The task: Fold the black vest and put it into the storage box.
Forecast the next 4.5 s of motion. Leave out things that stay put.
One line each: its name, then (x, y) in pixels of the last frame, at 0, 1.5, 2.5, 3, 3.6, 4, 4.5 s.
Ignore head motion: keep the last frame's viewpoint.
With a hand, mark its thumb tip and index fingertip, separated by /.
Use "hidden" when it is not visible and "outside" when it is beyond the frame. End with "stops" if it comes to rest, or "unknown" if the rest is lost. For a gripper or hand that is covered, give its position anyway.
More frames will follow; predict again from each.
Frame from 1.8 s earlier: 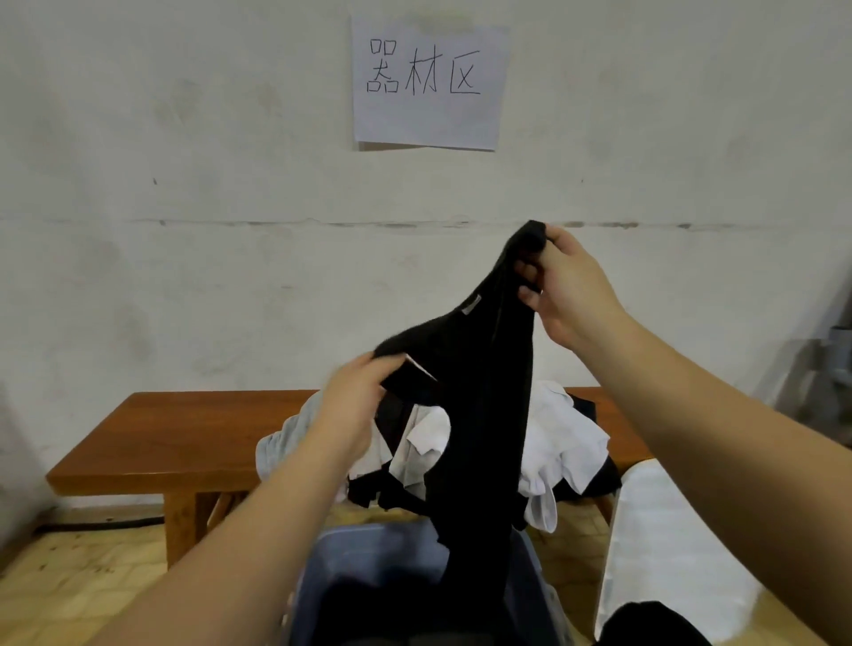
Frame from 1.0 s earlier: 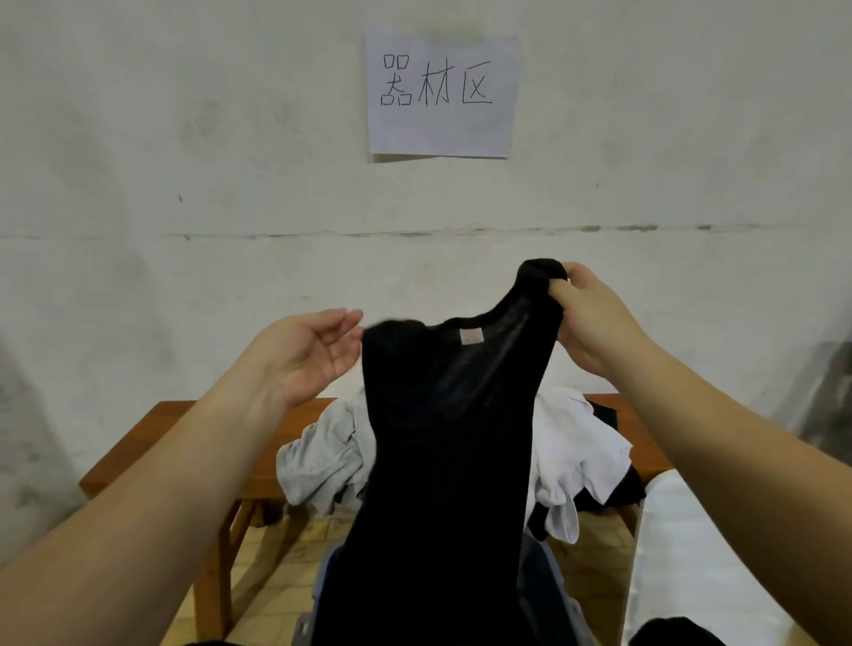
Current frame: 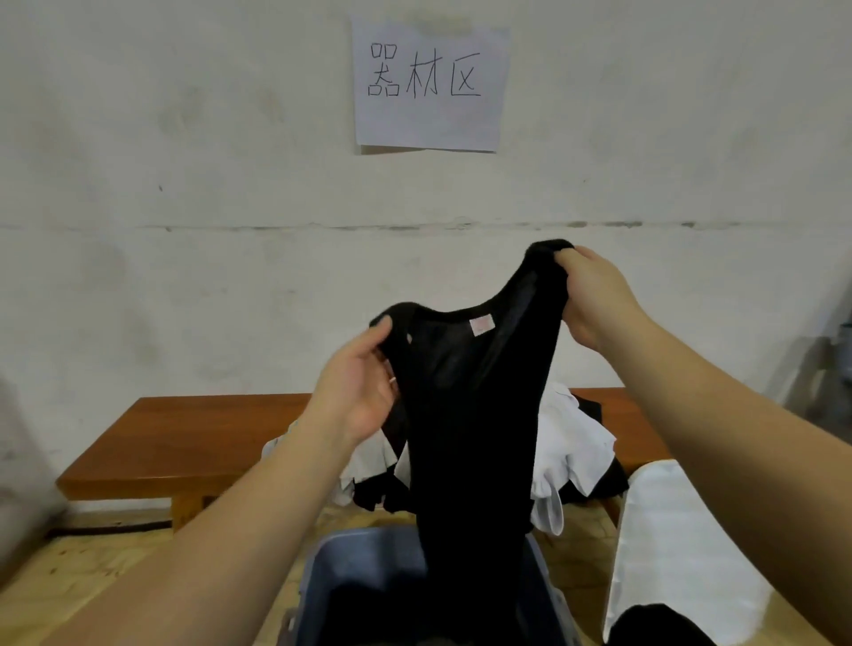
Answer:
black vest: (473, 440) (416, 472) (392, 489) (370, 481) (428, 492) (424, 452) (394, 502)
left hand: (400, 327)/(413, 326) (388, 282)/(402, 276) (307, 290)/(319, 285) (378, 290)/(390, 290) (436, 517)/(413, 455) (379, 419)/(393, 431) (266, 386)/(277, 387)
right hand: (551, 259)/(540, 258) (440, 485)/(422, 472) (481, 457)/(487, 468) (397, 430)/(385, 417) (450, 355)/(438, 348) (474, 338)/(460, 333) (540, 378)/(538, 392)

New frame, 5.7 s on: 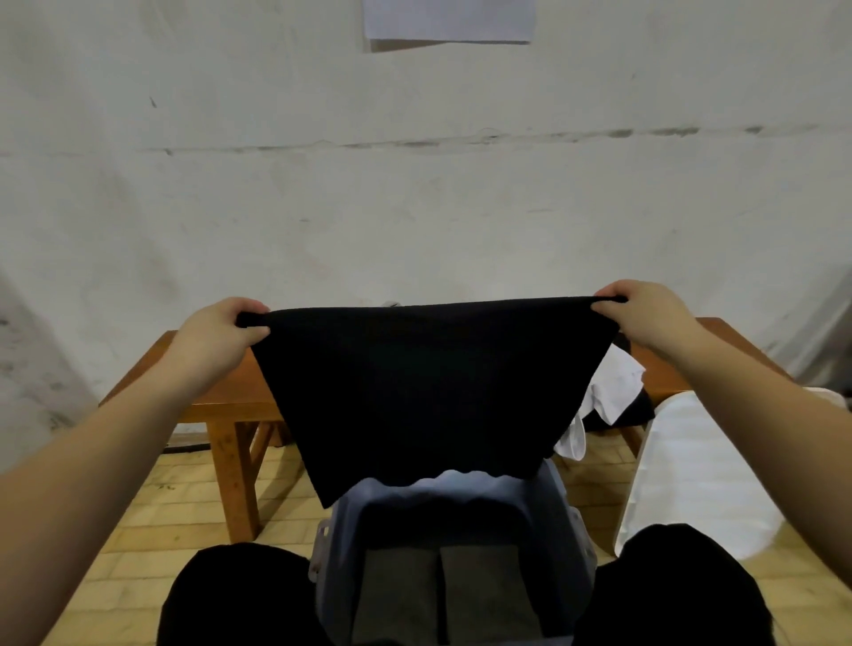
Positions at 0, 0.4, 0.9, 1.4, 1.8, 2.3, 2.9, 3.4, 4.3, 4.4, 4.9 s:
black vest: (429, 393) (433, 360) (441, 395) (458, 361) (455, 379) (456, 344) (428, 355) (433, 321) (432, 374) (431, 379) (430, 383)
left hand: (263, 323)/(268, 307) (241, 282)/(250, 285) (277, 192)/(283, 185) (458, 205)/(469, 191) (450, 241)/(471, 254) (419, 362)/(415, 324) (347, 256)/(359, 257) (361, 229)/(363, 230) (379, 400)/(391, 386) (374, 419)/(385, 403) (392, 397)/(386, 404)
right hand: (597, 299)/(593, 301) (608, 267)/(599, 274) (573, 170)/(582, 171) (464, 233)/(476, 213) (445, 262)/(439, 238) (454, 229)/(478, 223) (524, 278)/(536, 279) (506, 231)/(500, 234) (495, 410)/(486, 397) (489, 425)/(482, 406) (470, 402)/(485, 404)

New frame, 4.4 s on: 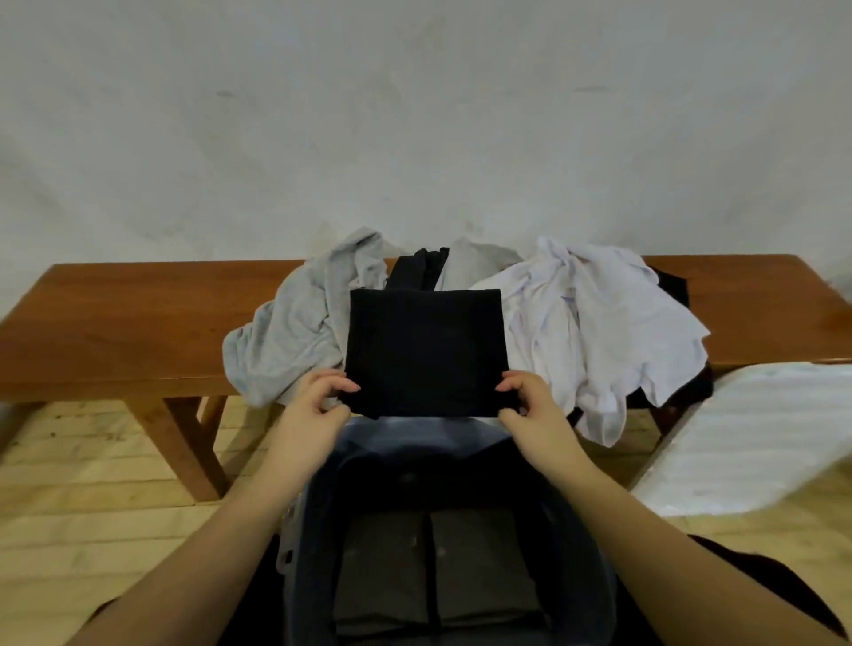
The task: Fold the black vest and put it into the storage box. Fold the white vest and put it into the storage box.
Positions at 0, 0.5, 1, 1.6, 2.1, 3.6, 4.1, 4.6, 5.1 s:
black vest: (426, 353) (417, 354) (408, 367) (396, 401) (458, 460) (389, 523) (386, 571) (396, 554) (428, 574)
left hand: (344, 410)/(360, 390) (369, 378)/(361, 384) (340, 377)/(340, 391) (369, 404)/(409, 442) (420, 430)/(486, 465) (348, 526)/(327, 514) (339, 590)/(334, 581) (377, 532)/(372, 540) (460, 412)/(460, 400)
right hand: (504, 415)/(497, 392) (478, 381)/(496, 378) (477, 382)/(469, 377) (492, 371)/(481, 362) (520, 363)/(503, 354) (435, 531)/(443, 535) (431, 606)/(439, 614) (450, 554)/(455, 571) (506, 415)/(505, 417)

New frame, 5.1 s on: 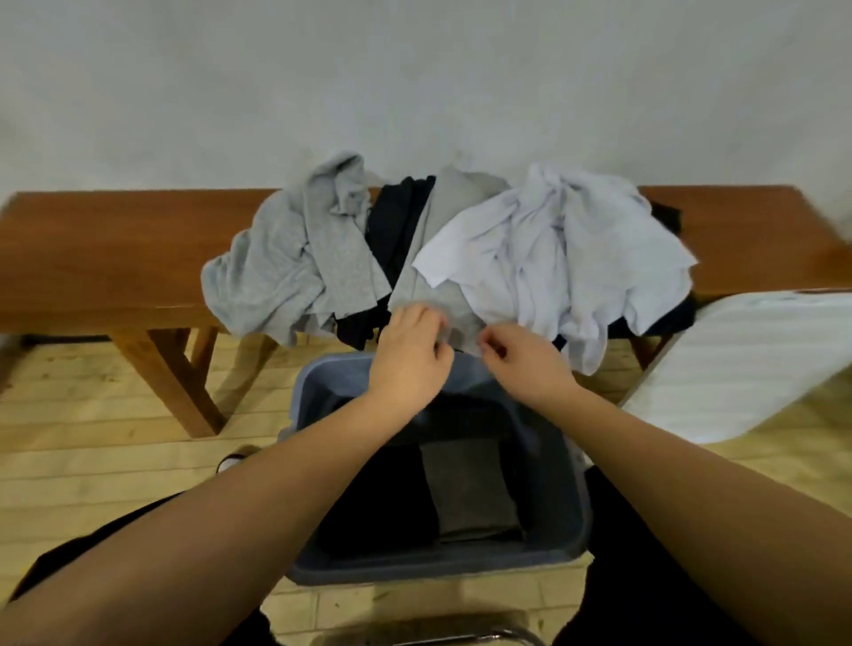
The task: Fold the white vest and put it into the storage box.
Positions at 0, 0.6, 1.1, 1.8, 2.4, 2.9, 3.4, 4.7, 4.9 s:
white vest: (592, 253) (588, 253) (576, 276) (542, 252) (509, 217) (485, 272) (473, 305) (505, 290) (523, 280)
left hand: (441, 339)/(441, 328) (585, 309)/(555, 297) (646, 231)/(613, 227) outside/(680, 11) outside (369, 237)/(330, 240) outside outside outside
right hand: (487, 342)/(486, 345) (596, 294)/(601, 286) (631, 198)/(627, 212) (643, 191)/(643, 185) outside/(728, 13) (809, 63)/(767, 68) outside/(566, 19) outside unknown

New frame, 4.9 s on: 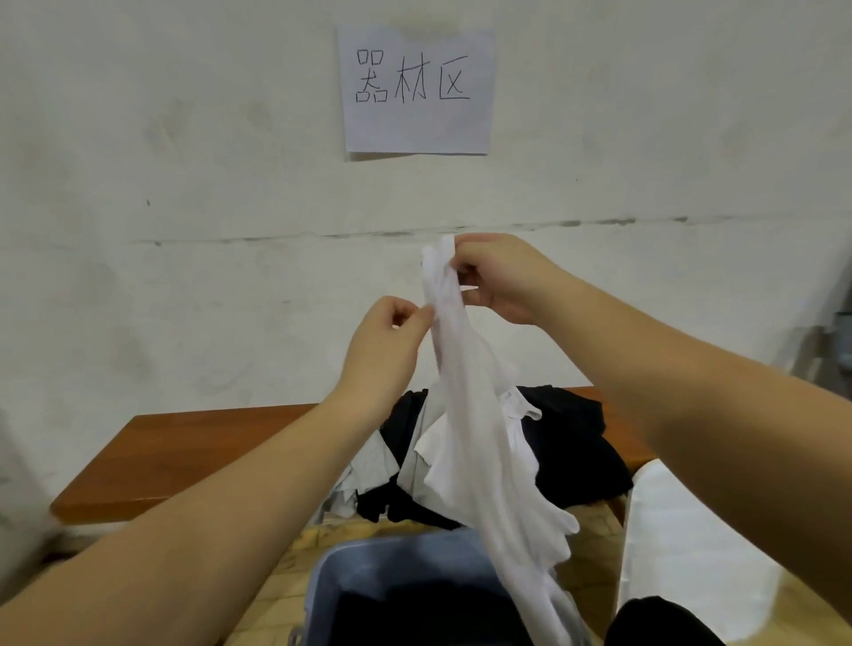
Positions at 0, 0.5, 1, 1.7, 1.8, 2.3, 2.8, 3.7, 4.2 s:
white vest: (482, 446) (458, 452) (437, 400) (443, 453) (445, 454) (427, 454) (432, 461) (422, 461) (418, 484)
left hand: (429, 300)/(426, 317) (475, 339)/(476, 372) (378, 264)/(383, 282) (374, 283)/(383, 288) (356, 285)/(360, 284) (363, 278)/(369, 264) (354, 283)/(357, 277) (400, 281)/(403, 284) (394, 291)/(394, 297)
right hand: (455, 270)/(442, 271) (475, 265)/(434, 220) (519, 243)/(528, 230) (527, 281)/(511, 276) (528, 289)/(514, 274) (504, 324)/(475, 299) (483, 293)/(481, 286) (436, 279)/(433, 289) (425, 447)/(404, 414)

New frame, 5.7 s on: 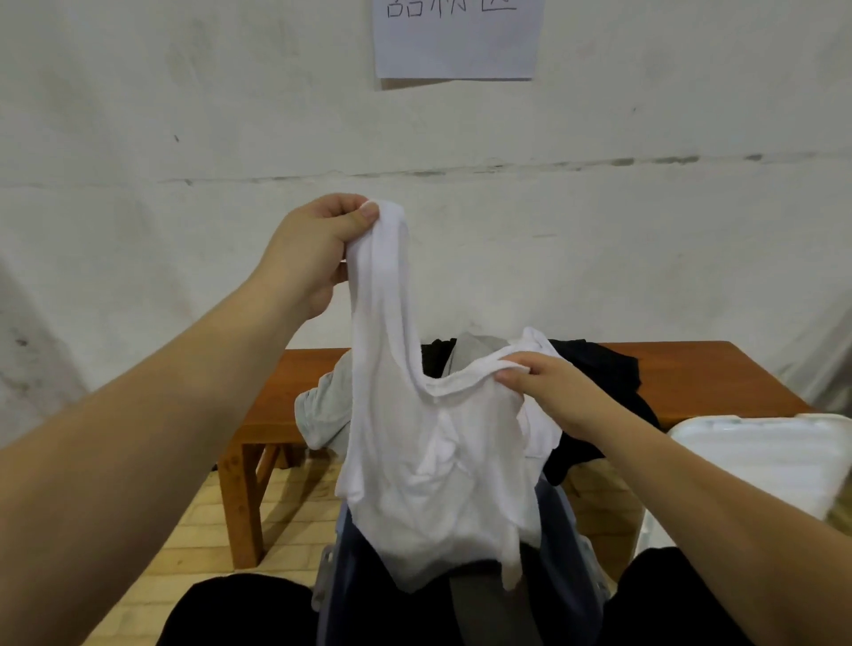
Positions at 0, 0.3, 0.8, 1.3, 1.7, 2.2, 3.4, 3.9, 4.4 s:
white vest: (433, 440) (431, 424) (451, 456) (459, 413) (432, 446) (431, 407) (432, 417) (429, 378) (452, 460)
left hand: (373, 209)/(376, 215) (445, 217)/(448, 214) (423, 390)/(449, 432) (398, 408)/(406, 401) (320, 346)/(328, 345) (255, 319)/(260, 320) (270, 338)/(269, 348) (246, 269)/(264, 269) (430, 228)/(417, 223)
right hand: (498, 371)/(485, 369) (426, 403)/(413, 397) (477, 336)/(457, 332) (496, 331)/(483, 331) (560, 327)/(555, 334) (608, 311)/(597, 327) (593, 333)/(587, 343) (606, 264)/(594, 271) (487, 244)/(479, 242)

